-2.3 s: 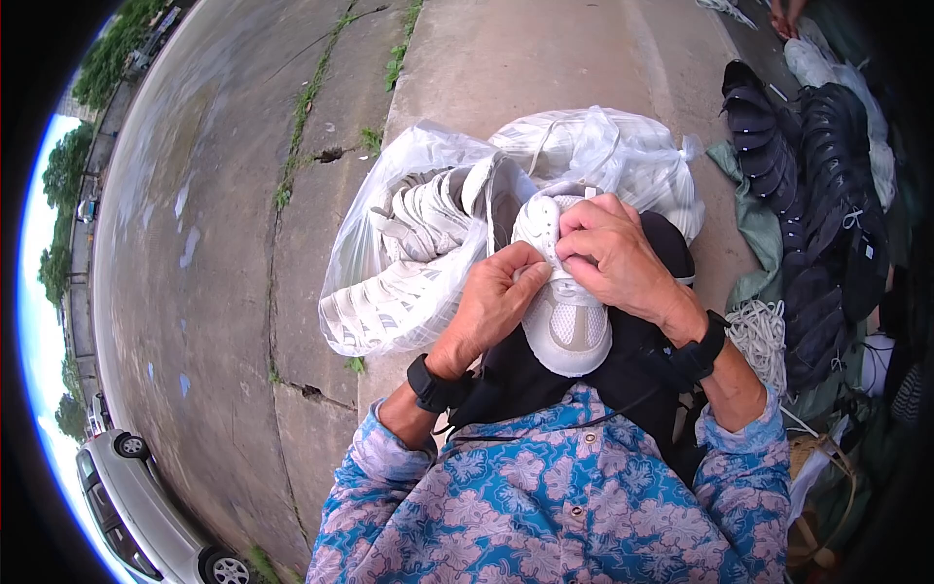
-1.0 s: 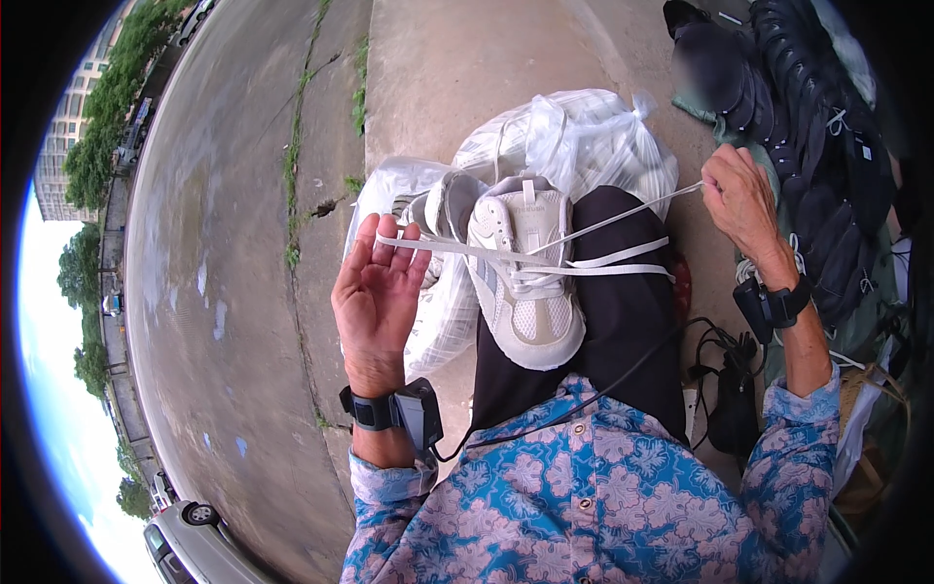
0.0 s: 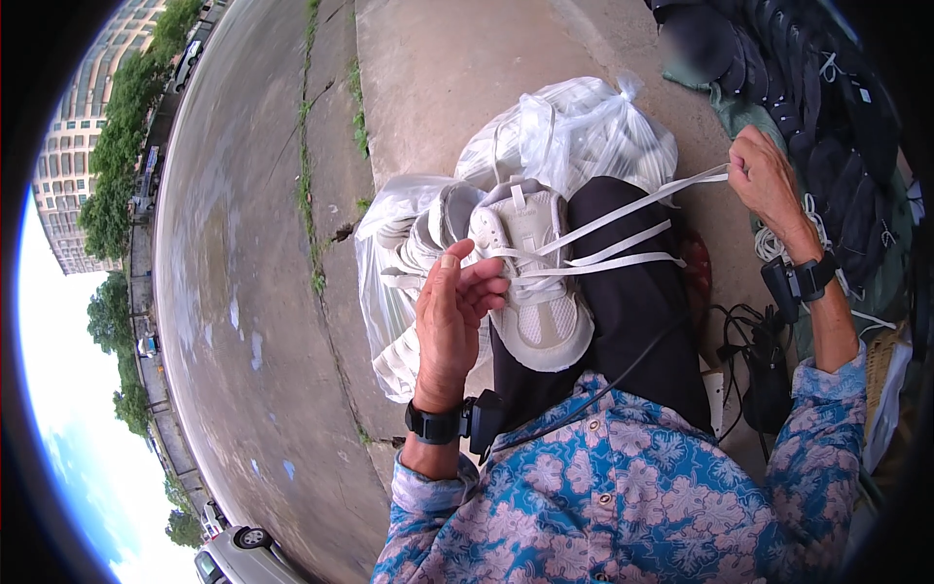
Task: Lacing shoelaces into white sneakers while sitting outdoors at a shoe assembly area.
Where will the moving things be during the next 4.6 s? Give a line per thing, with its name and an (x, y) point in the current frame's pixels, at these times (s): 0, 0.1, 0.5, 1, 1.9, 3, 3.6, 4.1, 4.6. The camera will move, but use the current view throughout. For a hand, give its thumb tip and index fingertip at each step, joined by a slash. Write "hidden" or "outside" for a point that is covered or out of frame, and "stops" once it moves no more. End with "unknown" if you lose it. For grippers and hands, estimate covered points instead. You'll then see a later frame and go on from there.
white sneaker upper: (533, 274) (533, 274) (533, 274) (536, 275) (534, 277) (538, 277) (553, 268) (532, 277) (534, 276)
flat white shoelace: (534, 267) (534, 267) (532, 268) (560, 266) (566, 256) (580, 252) (604, 244) (562, 243) (538, 270)
left hand: (443, 259)/(474, 245) (456, 258)/(478, 246) (520, 277)/(508, 258) (546, 263)/(547, 257) (558, 256)/(556, 259) (565, 263)/(564, 260) (580, 251)/(580, 258) (515, 243)/(516, 247) (532, 281)/(520, 253)
right hand: (740, 159)/(744, 159) (751, 160)/(757, 160) (758, 163)/(763, 162) (585, 270)/(588, 260) (582, 258)/(568, 238) (627, 166)/(620, 191) unknown

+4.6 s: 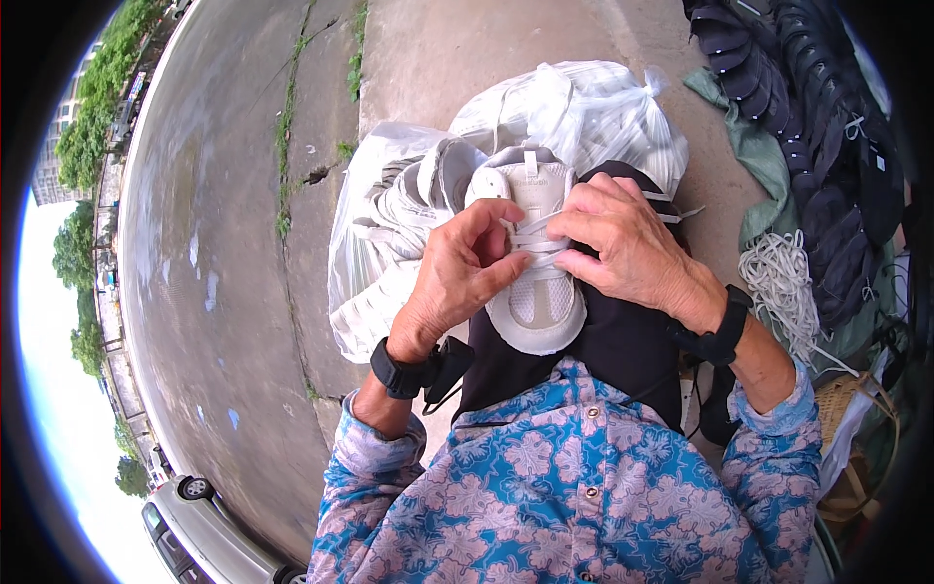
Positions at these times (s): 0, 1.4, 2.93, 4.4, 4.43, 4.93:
white sneaker upper: (531, 251) (538, 244) (512, 223) (533, 261) (532, 261) (528, 251)
flat white shoelace: (536, 245) (558, 234) (536, 249) (568, 229) (567, 229) (544, 250)
left hand: (526, 256)/(519, 224) (545, 243)/(539, 236) (522, 249)/(520, 242) (552, 254)/(549, 248) (553, 254)/(550, 248) (535, 256)/(533, 256)
right hand: (568, 250)/(569, 242) (573, 247)/(585, 228) (551, 240)/(550, 220) (592, 188)/(589, 172) (597, 187)/(592, 170) (552, 262)/(554, 250)

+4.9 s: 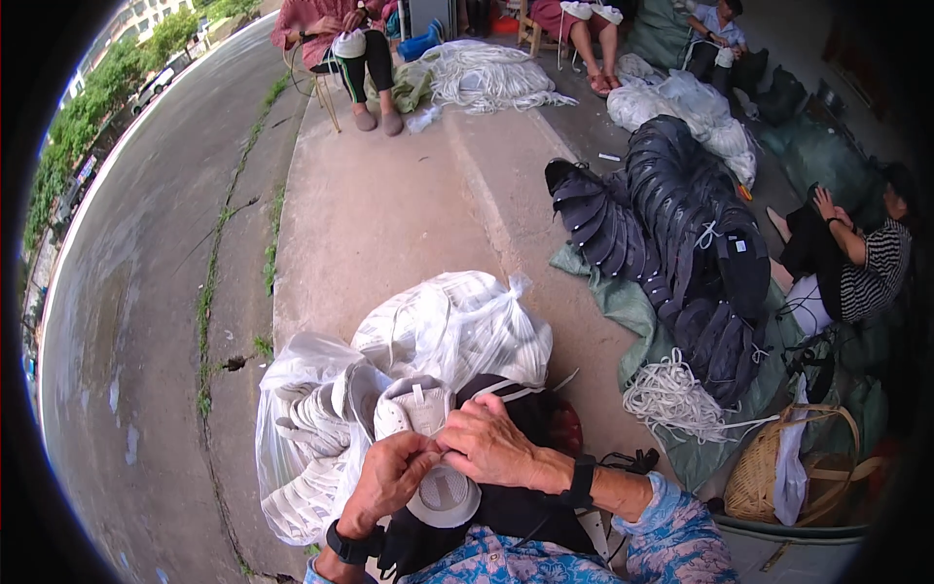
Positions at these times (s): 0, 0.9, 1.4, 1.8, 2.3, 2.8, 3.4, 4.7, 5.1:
white sneaker upper: (429, 453) (413, 402) (414, 402) (416, 400) (444, 443) (433, 453) stops
flat white shoelace: (441, 450) (510, 388) (502, 390) (501, 388) (463, 444) (462, 437) (464, 439) (465, 440) (456, 424)
left hand: (435, 456)/(434, 455) (429, 445)/(430, 445) (438, 447)/(435, 440) (434, 447)/(434, 442) (454, 444)/(453, 437) stops
right hand: (449, 458)/(449, 449) (430, 444)/(425, 436) (447, 448)/(443, 436) (442, 449)/(447, 445) (476, 436)/(475, 441) (484, 424)/(460, 410) (468, 397)/(455, 397) (473, 413)/(467, 410) (458, 365)/(445, 358)

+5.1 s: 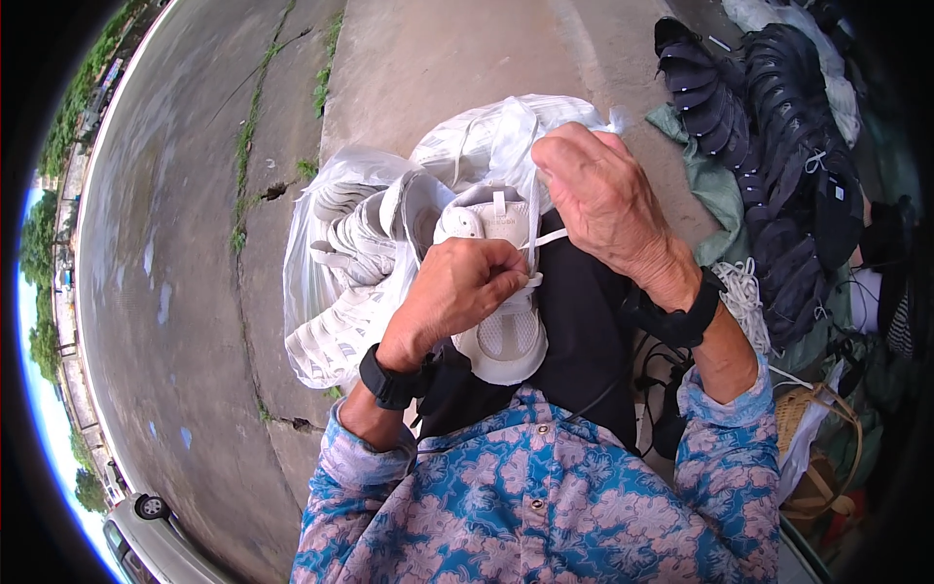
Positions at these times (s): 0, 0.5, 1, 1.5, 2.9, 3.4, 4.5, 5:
flat white shoelace: (533, 254) (528, 257) (522, 251) (544, 271) (495, 270) (492, 269) (494, 280) (492, 278)
left hand: (518, 280)/(516, 278) (508, 255)/(510, 238) (506, 249)/(507, 254) (543, 268)/(540, 255) (161, 319)/(165, 313) (140, 372)/(142, 361) (378, 252)/(394, 267) (450, 269)/(448, 280)
right hand: (554, 175)/(541, 161) (635, 187)/(634, 183) (565, 247)/(559, 212) (609, 218)/(586, 208) (826, 309)/(831, 292) (630, 232)/(607, 214) (551, 270)/(554, 269) (539, 263)/(544, 263)

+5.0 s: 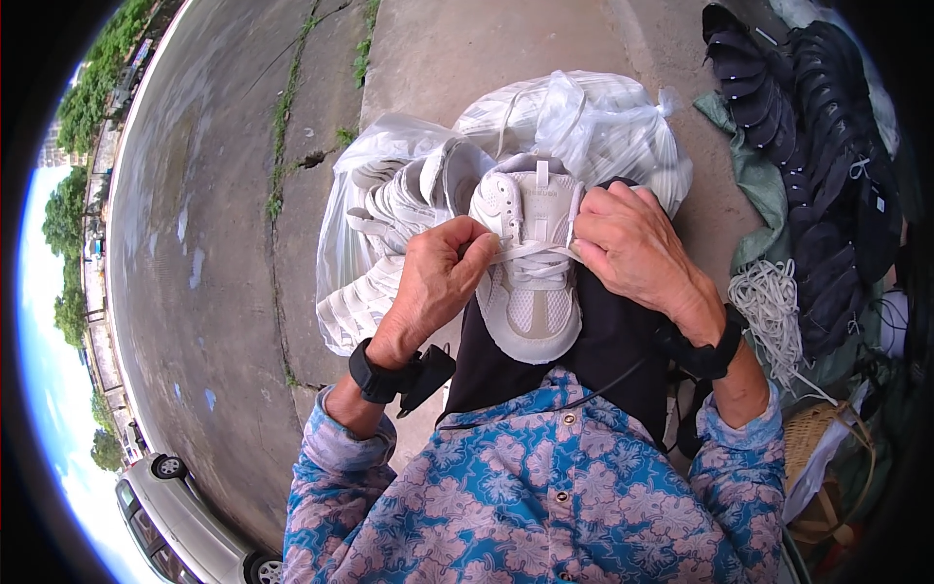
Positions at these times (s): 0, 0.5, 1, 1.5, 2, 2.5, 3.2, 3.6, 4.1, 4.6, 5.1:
flat white shoelace: (534, 253) (539, 252) (533, 254) (527, 248) (533, 242) (537, 241) (535, 239) (537, 243) (541, 241) (541, 241) (565, 240)
left hand: (491, 240)/(488, 251) (504, 231)/(496, 247) (505, 239)/(505, 263) (431, 217)/(451, 241) (307, 170)/(336, 142) (352, 179)/(388, 154) (417, 200)/(445, 185) (454, 208)/(474, 200) (514, 237)/(518, 231) (505, 217)/(506, 212) (544, 227)/(547, 226)
right hand: (583, 241)/(589, 241) (576, 233)/(574, 225) (534, 235)/(519, 226) (610, 199)/(601, 195) (599, 219)/(593, 196) (676, 189)/(678, 182) (594, 213)/(599, 209) (710, 199)/(715, 200) (701, 196)/(705, 197) (695, 184)/(697, 180) (598, 241)/(605, 235)

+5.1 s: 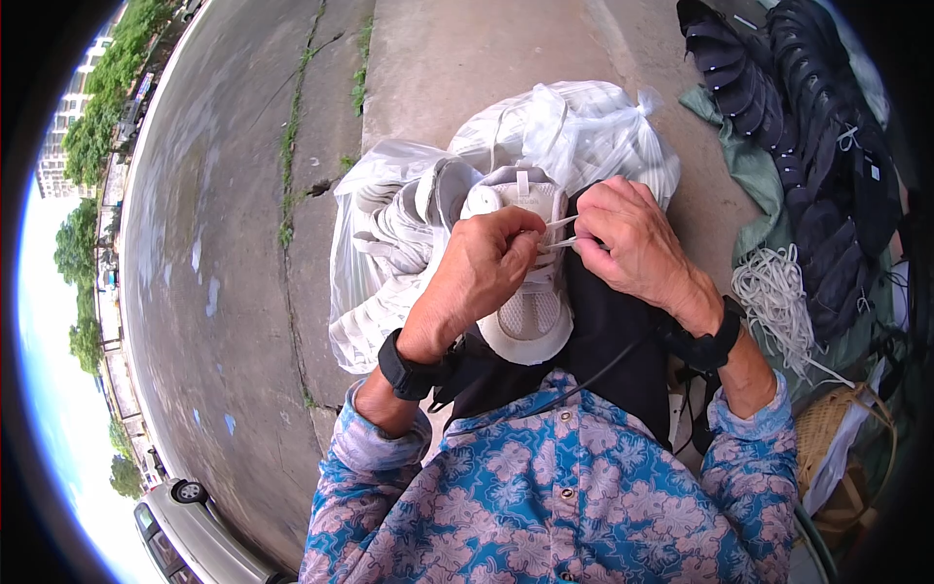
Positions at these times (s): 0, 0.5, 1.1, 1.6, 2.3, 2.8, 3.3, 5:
white sneaker upper: (521, 267) (521, 267) (520, 266) (520, 269) (517, 263) (509, 256) (515, 238) (519, 276)
flat white shoelace: (552, 244) (539, 247) (561, 240) (563, 242) (556, 226) (534, 221) (564, 238) (564, 237)
left hand: (530, 234)/(535, 233) (508, 221)/(515, 230) (547, 231)/(549, 240) (547, 229)/(543, 238) (544, 246)/(544, 247) (534, 233)/(529, 235) (549, 251)/(544, 238) (497, 199)/(502, 209)
right hand: (584, 243)/(590, 236) (589, 246)/(594, 240) (589, 247)/(591, 239) (583, 252)/(586, 249) (567, 253)/(570, 251) (545, 239)/(544, 226) (581, 196)/(583, 188) unknown

